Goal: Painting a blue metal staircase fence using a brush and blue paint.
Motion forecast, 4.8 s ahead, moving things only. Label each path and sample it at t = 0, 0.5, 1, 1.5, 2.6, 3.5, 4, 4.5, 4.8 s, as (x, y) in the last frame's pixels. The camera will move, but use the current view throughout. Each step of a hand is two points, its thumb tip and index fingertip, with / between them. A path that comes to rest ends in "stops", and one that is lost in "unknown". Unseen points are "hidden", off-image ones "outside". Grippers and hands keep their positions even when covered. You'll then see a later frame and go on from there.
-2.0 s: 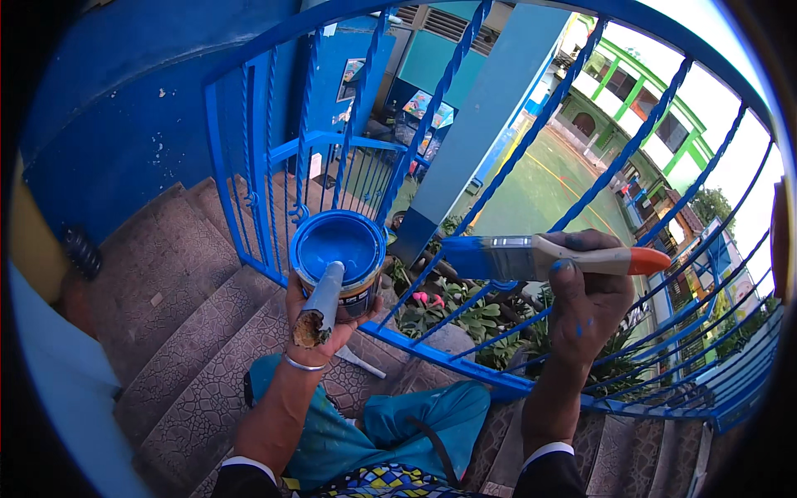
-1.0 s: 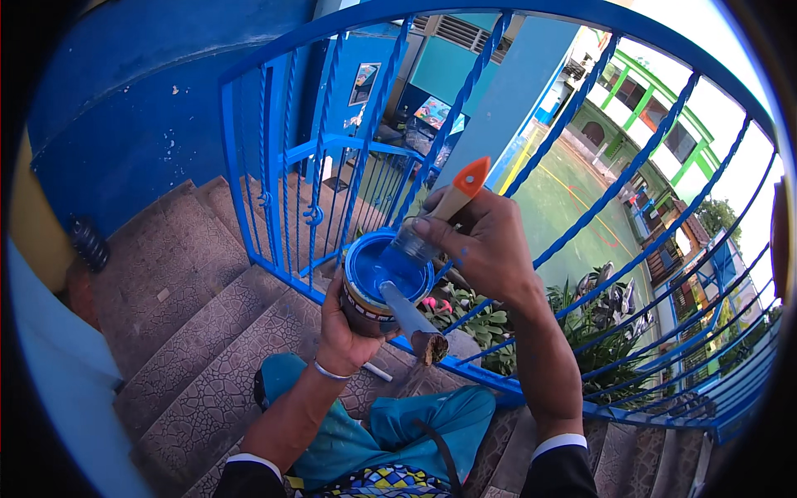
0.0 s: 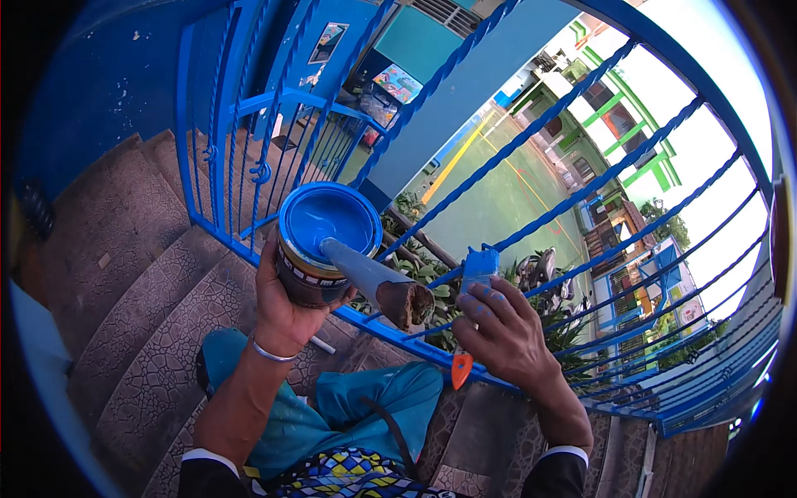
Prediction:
open can of blue paint with stir stick: (326, 242) (316, 237) (310, 235) (299, 230) (288, 226) (281, 228) stops
paintbrush with orange-tipped handle: (472, 311) (457, 299) (486, 310) (473, 324) (404, 290) (462, 321) (512, 311) (510, 319) (502, 309)
left hand: (268, 236)/(314, 225) (260, 232)/(309, 221) (259, 231)/(303, 219) (255, 234)/(310, 225) (244, 231)/(304, 222) (242, 225)/(302, 220) (243, 220)/(296, 216) stops
right hand: (468, 330)/(466, 321) (448, 316)/(450, 308) (475, 326)/(471, 311) (454, 341)/(456, 326) (393, 302)/(400, 300) (450, 336)/(451, 325) (490, 311)/(509, 306) (498, 317)/(512, 318) (497, 303)/(506, 309)

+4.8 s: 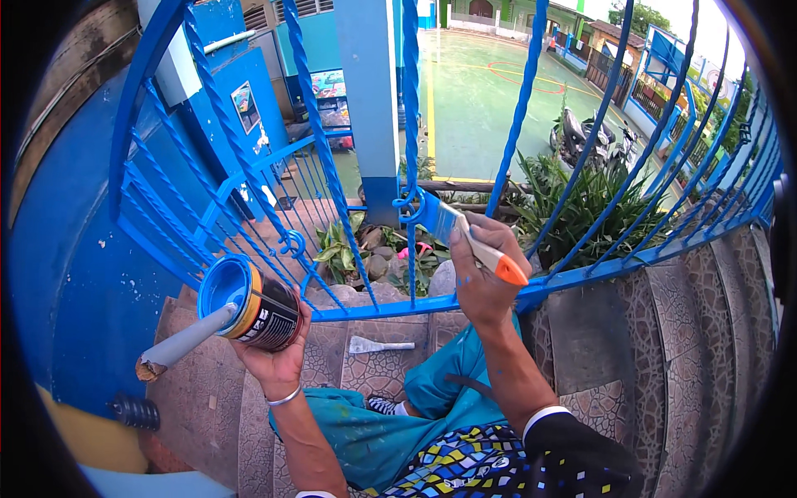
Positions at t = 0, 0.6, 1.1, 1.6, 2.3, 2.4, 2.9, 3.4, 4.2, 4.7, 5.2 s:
paintbrush with orange-tipped handle: (467, 237) (441, 268) (450, 270) (494, 247) (472, 239) (470, 238) (469, 236) (478, 247) (482, 235) (483, 221) (466, 256)
right hand: (456, 234)/(471, 233) (432, 267)/(437, 256) (439, 278)/(439, 274) (477, 251)/(483, 242) (481, 244)/(484, 233) (483, 245)/(483, 235) (489, 247)/(485, 234) (489, 250)/(489, 241) (479, 226)/(483, 219) (489, 220)/(492, 212) (475, 252)/(480, 241)

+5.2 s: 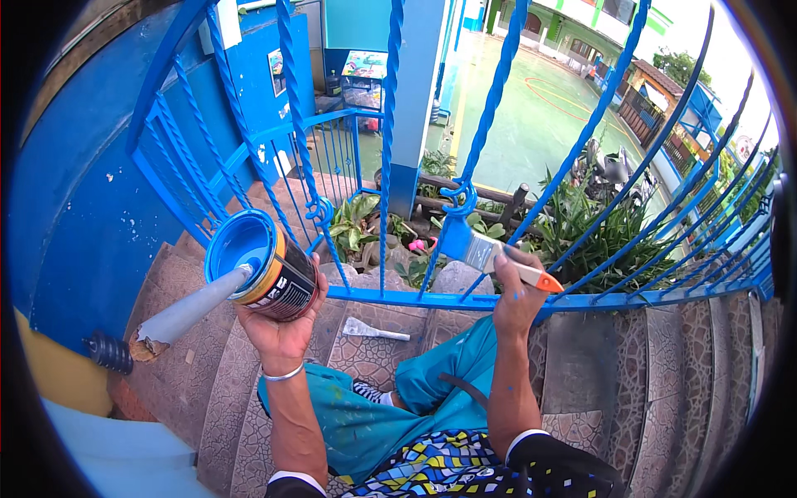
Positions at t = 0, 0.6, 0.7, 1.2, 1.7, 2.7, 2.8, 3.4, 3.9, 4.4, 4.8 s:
open can of blue paint with stir stick: (260, 265) (262, 264) (260, 264) (255, 267) (257, 265) (259, 265) (256, 267) (259, 269) (257, 277) (262, 299) (274, 296)
paintbrush with orange-tipped handle: (496, 258) (426, 290) (418, 278) (405, 237) (405, 220) (495, 249) (505, 258) (489, 320) (476, 260) (479, 320) (518, 350)
left hand: (234, 280)/(277, 245) (231, 285)/(279, 249) (229, 285)/(278, 249) (224, 287)/(271, 250) (226, 286)/(271, 249) (228, 284)/(270, 249) (227, 286)/(271, 250) (237, 277)/(278, 244) (244, 280)/(279, 255) (251, 302)/(283, 274) (262, 302)/(295, 276)
right hand: (506, 256)/(511, 246) (426, 317)/(420, 301) (413, 300)/(410, 285) (398, 251)/(401, 236) (423, 230)/(416, 217) (497, 269)/(492, 257) (501, 273)/(496, 262) (494, 316)/(492, 311) (463, 273)/(474, 260) (478, 322)/(478, 313) (518, 350)/(522, 340)

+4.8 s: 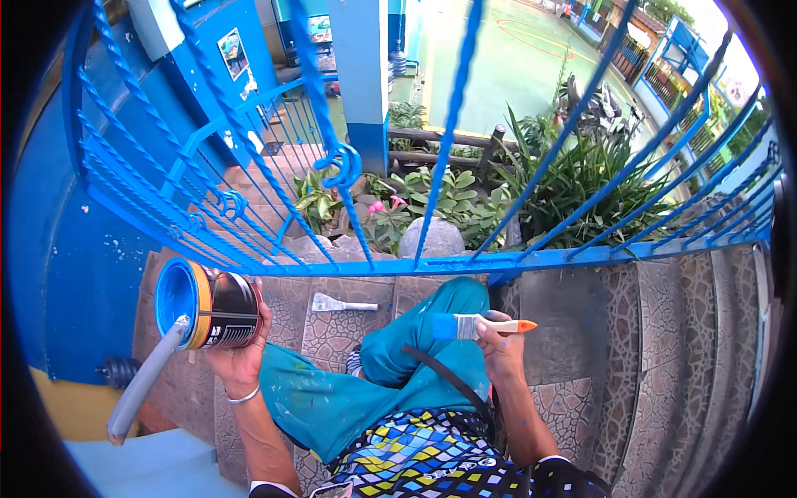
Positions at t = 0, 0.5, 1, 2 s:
open can of blue paint with stir stick: (208, 306) (169, 312) (61, 322) hidden
paintbrush with orange-tipped handle: (481, 326) (334, 353) (260, 341) hidden
left hand: (197, 315)/(225, 281) (162, 312)/(183, 288) (54, 324)/(75, 297) unknown
right hand: (479, 327)/(486, 313) (338, 347)/(324, 340) (260, 362)/(251, 343) unknown

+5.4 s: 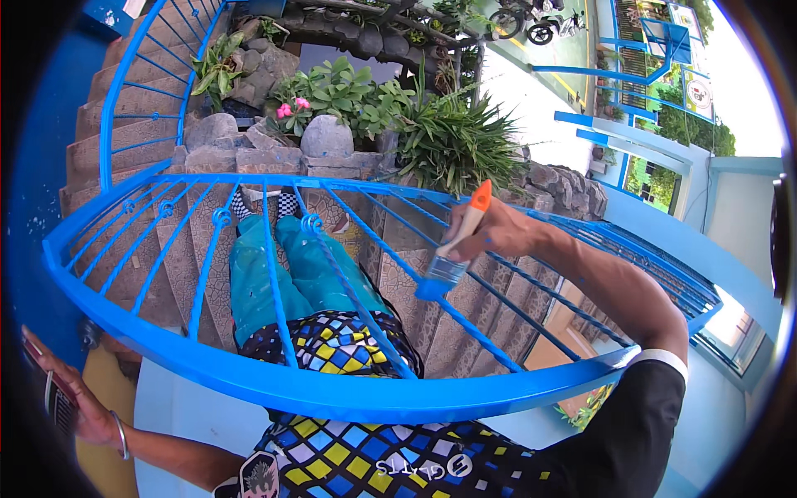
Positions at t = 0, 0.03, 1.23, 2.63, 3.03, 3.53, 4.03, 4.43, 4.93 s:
paintbrush with orange-tipped handle: (456, 243) (466, 245) (455, 224) (385, 226) (369, 192) (382, 183) (392, 181) (378, 205) (350, 197)
right hand: (451, 258)/(449, 242) (463, 262)/(460, 246) (450, 232)/(449, 224) (388, 242)/(380, 233) (367, 205)/(368, 194) (375, 192)/(383, 191) (387, 191)/(395, 186) (375, 212)/(374, 206) (346, 206)/(355, 196)

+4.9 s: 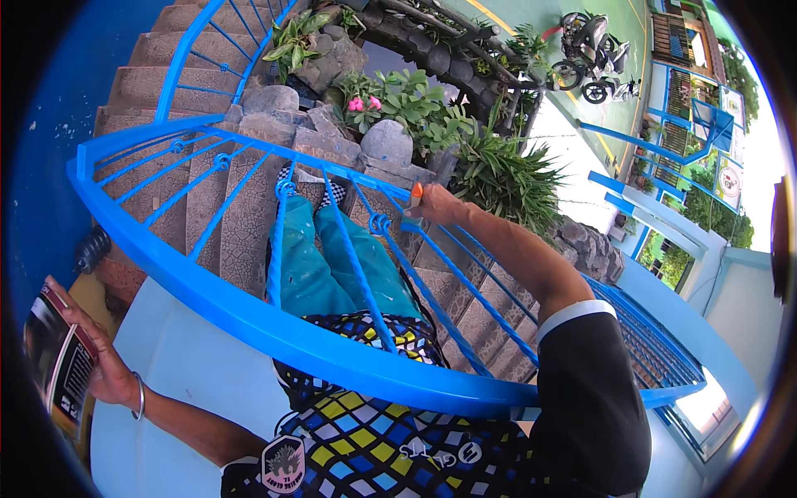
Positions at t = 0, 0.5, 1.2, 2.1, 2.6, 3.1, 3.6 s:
open can of blue paint with stir stick: (61, 355) (61, 357) (58, 356) (48, 342) (50, 343) (51, 344) (38, 331)
paintbrush with orange-tipped handle: (413, 208) (419, 204) (439, 218) (484, 249) (431, 223) (479, 224) (471, 235)
left hand: (61, 353)/(52, 292) (61, 358)/(53, 295) (58, 353)/(50, 291) (49, 345)/(45, 274) unknown
right hand: (408, 215)/(417, 208) (417, 210)/(422, 204) (434, 224)/(439, 219) (481, 255)/(479, 245) (429, 232)/(429, 222) (478, 236)/(471, 229) (468, 234)/(464, 232)

